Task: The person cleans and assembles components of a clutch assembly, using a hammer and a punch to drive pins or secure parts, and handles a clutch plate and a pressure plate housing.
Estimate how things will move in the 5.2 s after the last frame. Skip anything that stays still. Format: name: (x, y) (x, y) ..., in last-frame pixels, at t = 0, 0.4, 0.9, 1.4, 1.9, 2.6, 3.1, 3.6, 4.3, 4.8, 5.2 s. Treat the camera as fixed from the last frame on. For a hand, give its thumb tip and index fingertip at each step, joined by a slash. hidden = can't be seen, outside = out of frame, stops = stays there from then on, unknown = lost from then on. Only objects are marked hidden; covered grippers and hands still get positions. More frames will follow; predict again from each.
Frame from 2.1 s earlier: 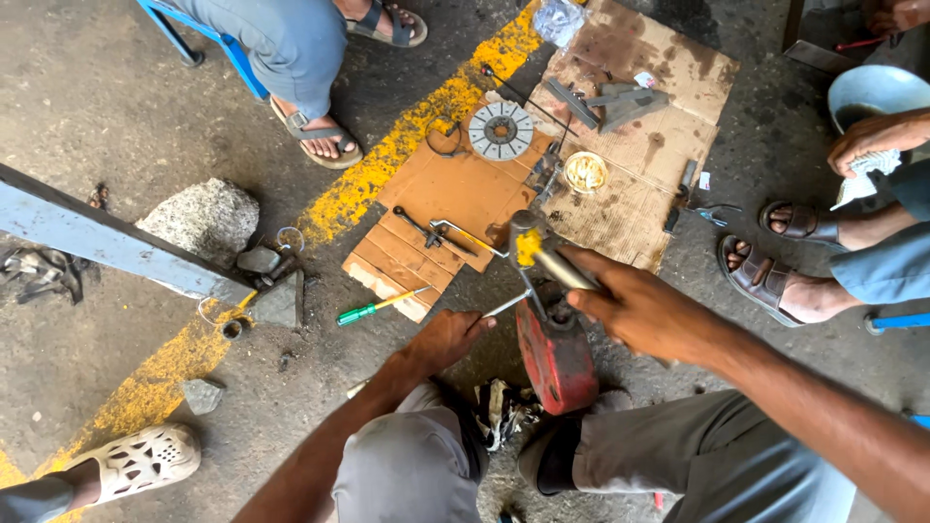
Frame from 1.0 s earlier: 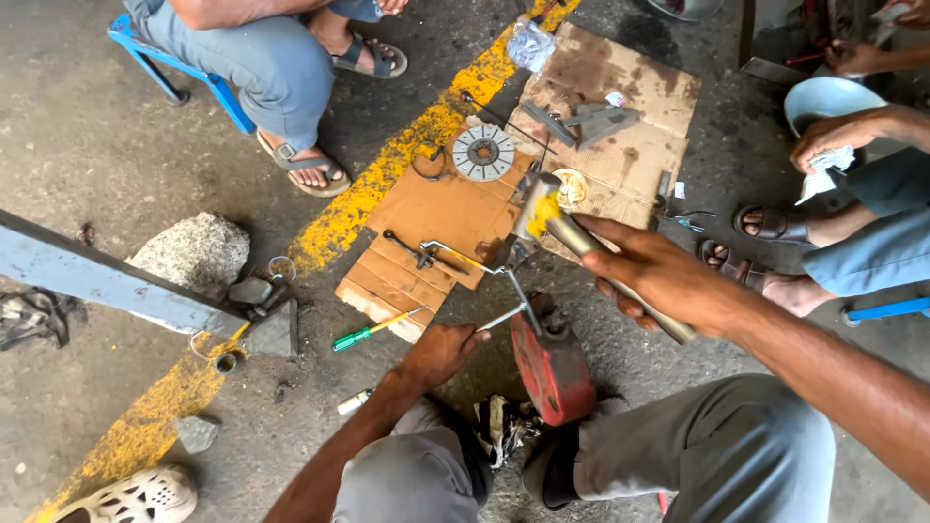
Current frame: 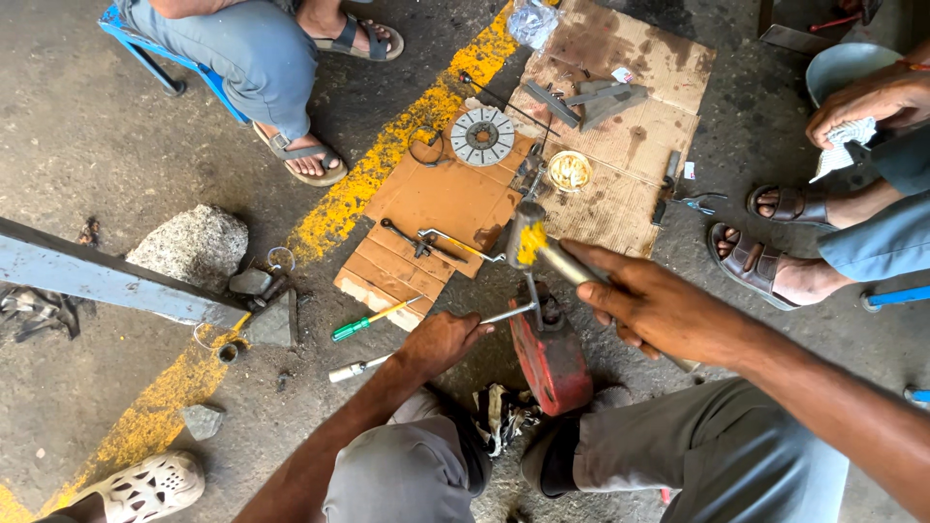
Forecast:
metal hammer with yellow paint: (568, 269) (593, 286) (646, 258) (647, 264) (633, 258) (655, 146) (639, 282) (618, 294) (622, 282) (617, 265) (625, 246)
steel T-handle socket wrench: (452, 330) (452, 326) (447, 305) (471, 303) (472, 304) (480, 293) (485, 294) (464, 308) (459, 316) (468, 325) (467, 319)
left hand: (490, 329)/(472, 329) (488, 333)/(473, 333) (496, 307)/(471, 303) (521, 302)/(487, 304) (520, 291)/(490, 297) (526, 290)/(499, 297) (528, 289)/(506, 288) (508, 307)/(480, 307) (498, 313)/(476, 311) (516, 316)/(492, 315) (513, 313)/(489, 312)
right hand: (578, 288)/(563, 238) (591, 317)/(583, 270) (647, 266)/(635, 240) (644, 269)/(634, 251) (632, 268)/(627, 234) (640, 183)/(651, 133) (634, 285)/(631, 269) (611, 300)/(607, 281) (614, 302)/(615, 261) (608, 287)/(602, 236) (619, 272)/(618, 216)

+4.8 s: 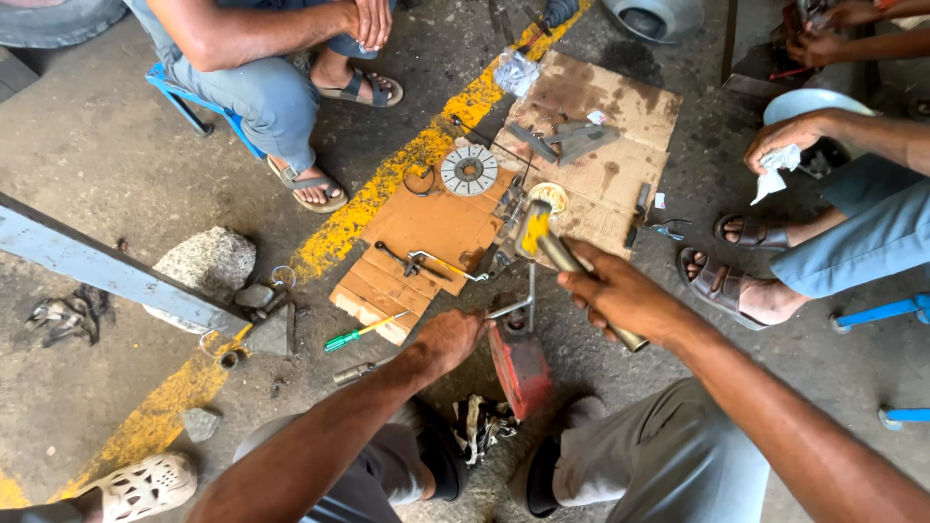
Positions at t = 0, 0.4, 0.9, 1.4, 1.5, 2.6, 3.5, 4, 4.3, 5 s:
metal hammer with yellow paint: (567, 263) (571, 245) (583, 279) (587, 290) (603, 278) (575, 313) (573, 283) (565, 297) (580, 296) (582, 238)
left hand: (495, 322)/(475, 323) (493, 320)/(473, 321) (485, 323)/(468, 317) (495, 323)/(478, 322) (494, 325)/(477, 324) (499, 334)/(483, 335) (483, 331)/(466, 323) (476, 337)/(465, 325) stops
right hand: (556, 279)/(556, 240) (563, 265)/(567, 222) (576, 297)/(578, 256) (578, 302)/(580, 267) (598, 290)/(599, 255) (569, 323)/(570, 282) (565, 294)/(568, 258) (557, 320)/(561, 289) (571, 302)/(570, 277) (569, 272)/(575, 227)

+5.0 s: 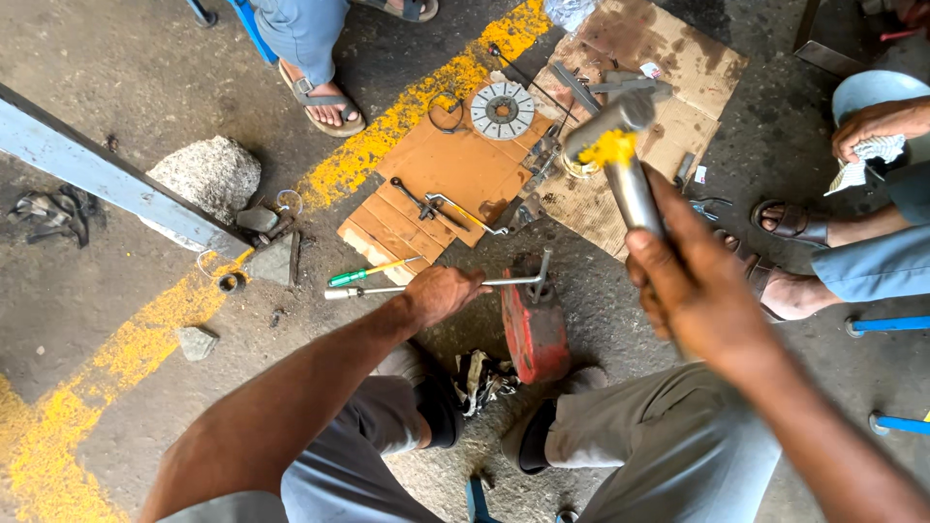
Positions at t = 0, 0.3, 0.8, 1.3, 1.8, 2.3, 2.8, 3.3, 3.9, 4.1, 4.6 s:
metal hammer with yellow paint: (639, 211) (610, 278) (579, 243) (566, 226) (562, 224) (553, 217) (552, 209) (552, 158) (568, 201) (563, 202) (550, 204)
steel T-handle socket wrench: (446, 286) (444, 294) (420, 267) (433, 277) (436, 277) (438, 279) (439, 284) (444, 285) (430, 285) stops
left hand: (486, 293)/(469, 283) (484, 294)/(478, 289) (467, 266)/(451, 268) (477, 267)/(458, 272) (479, 269)/(458, 278) (478, 269)/(459, 275) (480, 270)/(466, 281) (477, 271)/(468, 281) (472, 273)/(452, 283) (472, 275)/(454, 285) (472, 276)/(454, 295)
right hand: (621, 249)/(631, 195) (599, 283)/(600, 256) (572, 248)/(571, 223) (560, 232)/(559, 209) (554, 225)/(556, 205) (544, 218)/(548, 197) (538, 215)/(544, 190) (548, 189)/(554, 151) (565, 201)/(566, 182) (559, 204)/(561, 186) (545, 205)/(547, 186)

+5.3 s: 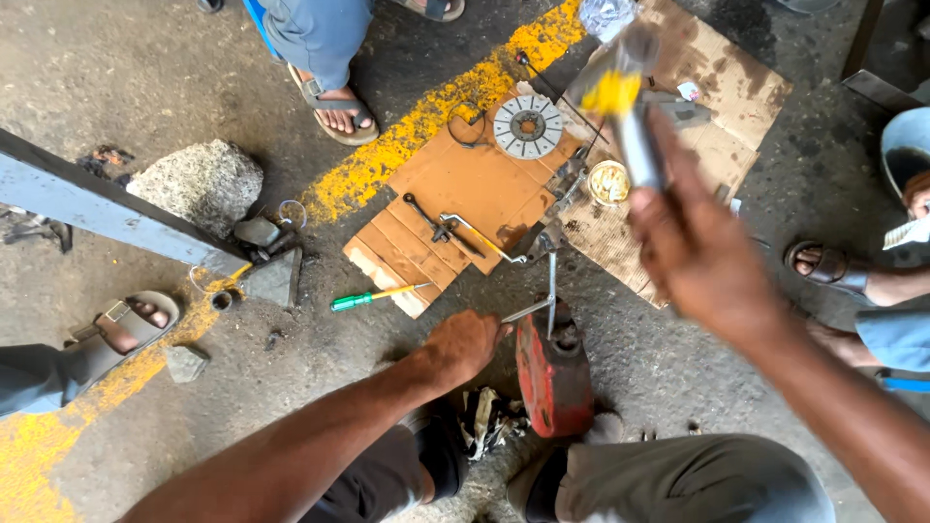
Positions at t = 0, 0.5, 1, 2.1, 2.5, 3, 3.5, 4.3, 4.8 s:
metal hammer with yellow paint: (639, 154) (629, 255) (675, 273) (684, 256) (678, 283) (649, 276) (632, 282) (667, 243) (653, 258)
steel T-handle socket wrench: (466, 338) (472, 325) (477, 317) (479, 321) (484, 323) (468, 326) (463, 327) (476, 328) (474, 328)
left hand: (509, 327)/(486, 339) (516, 313)/(496, 315) (528, 317)/(504, 315) (530, 322)/(506, 320) (542, 321)/(521, 319) (519, 321)/(495, 325) (513, 321)/(489, 327) (519, 322)/(506, 321) (511, 324)/(503, 311)
right hand: (631, 218)/(646, 155) (637, 268)/(628, 224) (678, 275)/(668, 247) (700, 265)/(693, 232) (683, 285)/(669, 267) (654, 285)/(637, 257) (639, 296)/(626, 271) (699, 222)/(690, 197) (662, 267)/(649, 247)

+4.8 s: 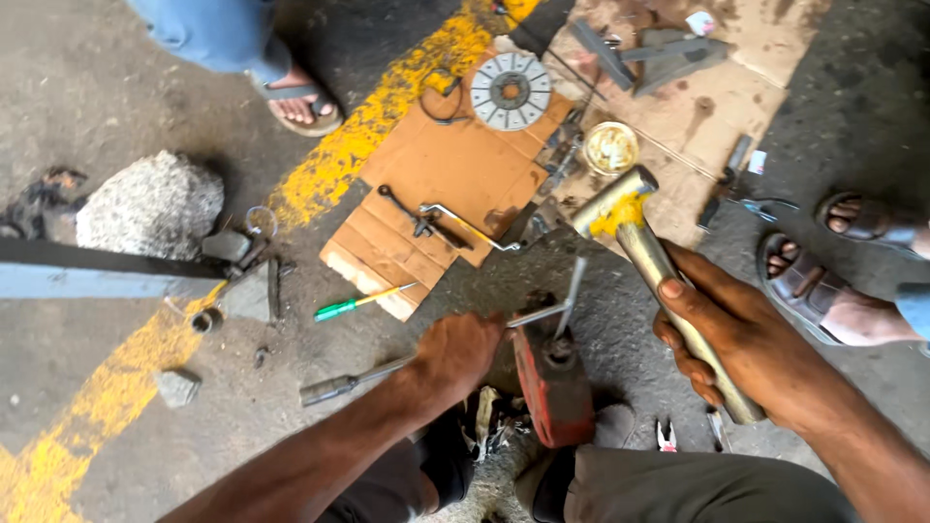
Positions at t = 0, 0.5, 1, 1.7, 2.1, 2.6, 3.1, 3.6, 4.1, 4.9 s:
metal hammer with yellow paint: (657, 273) (635, 317) (640, 324) (639, 345) (646, 345) (650, 361) (636, 343) (632, 347) (652, 326) (620, 302)
steel T-handle socket wrench: (458, 346) (454, 361) (445, 353) (453, 351) (455, 347) (455, 355) (456, 358) (449, 369) (453, 355) (450, 354)
left hand: (499, 339)/(489, 323) (483, 355)/(472, 345) (491, 350)/(469, 347) (491, 351)/(475, 342) (493, 351)/(478, 337) (501, 354)/(480, 350) (507, 349)/(487, 343) (510, 364)/(489, 361) (506, 352)/(480, 366) (500, 340)/(481, 357)
right hand: (667, 290)/(653, 253) (648, 345)/(642, 295) (652, 362)/(645, 303) (637, 379)/(634, 316) (658, 383)/(652, 324) (655, 386)/(652, 336) (645, 385)/(646, 315) (643, 370)/(646, 320) (657, 349)/(653, 294) (626, 334)/(624, 276)

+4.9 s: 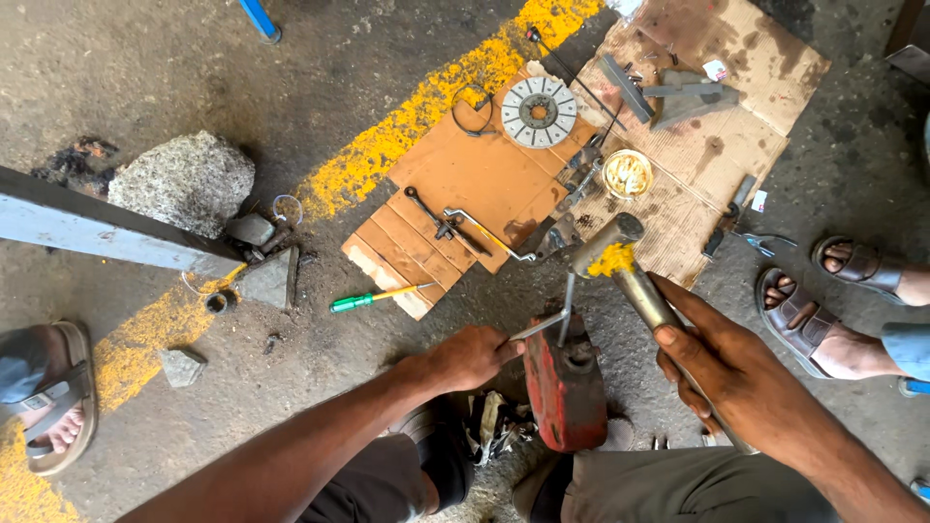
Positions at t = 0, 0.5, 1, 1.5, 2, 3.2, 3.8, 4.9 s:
metal hammer with yellow paint: (654, 309) (643, 294) (627, 278) (674, 387) (709, 433) (704, 408) (747, 407) (768, 409)
steel T-handle socket wrench: (472, 356) (474, 351) (478, 348) (469, 330) (494, 331) (486, 344) (497, 340) (496, 335)
left hand: (524, 345)/(500, 362) (525, 341)/(501, 363) (524, 340)/(508, 349) (530, 335)/(496, 346) (555, 340)/(519, 342) (547, 352)/(525, 349) (552, 335)/(524, 340) (554, 336)/(521, 332)
right hand: (661, 337)/(655, 287) (646, 322)/(638, 272) (646, 283)/(640, 228) (672, 402)/(677, 348) (712, 450)/(713, 401) (708, 442)/(703, 364) (755, 435)/(756, 368) (773, 438)/(772, 356)

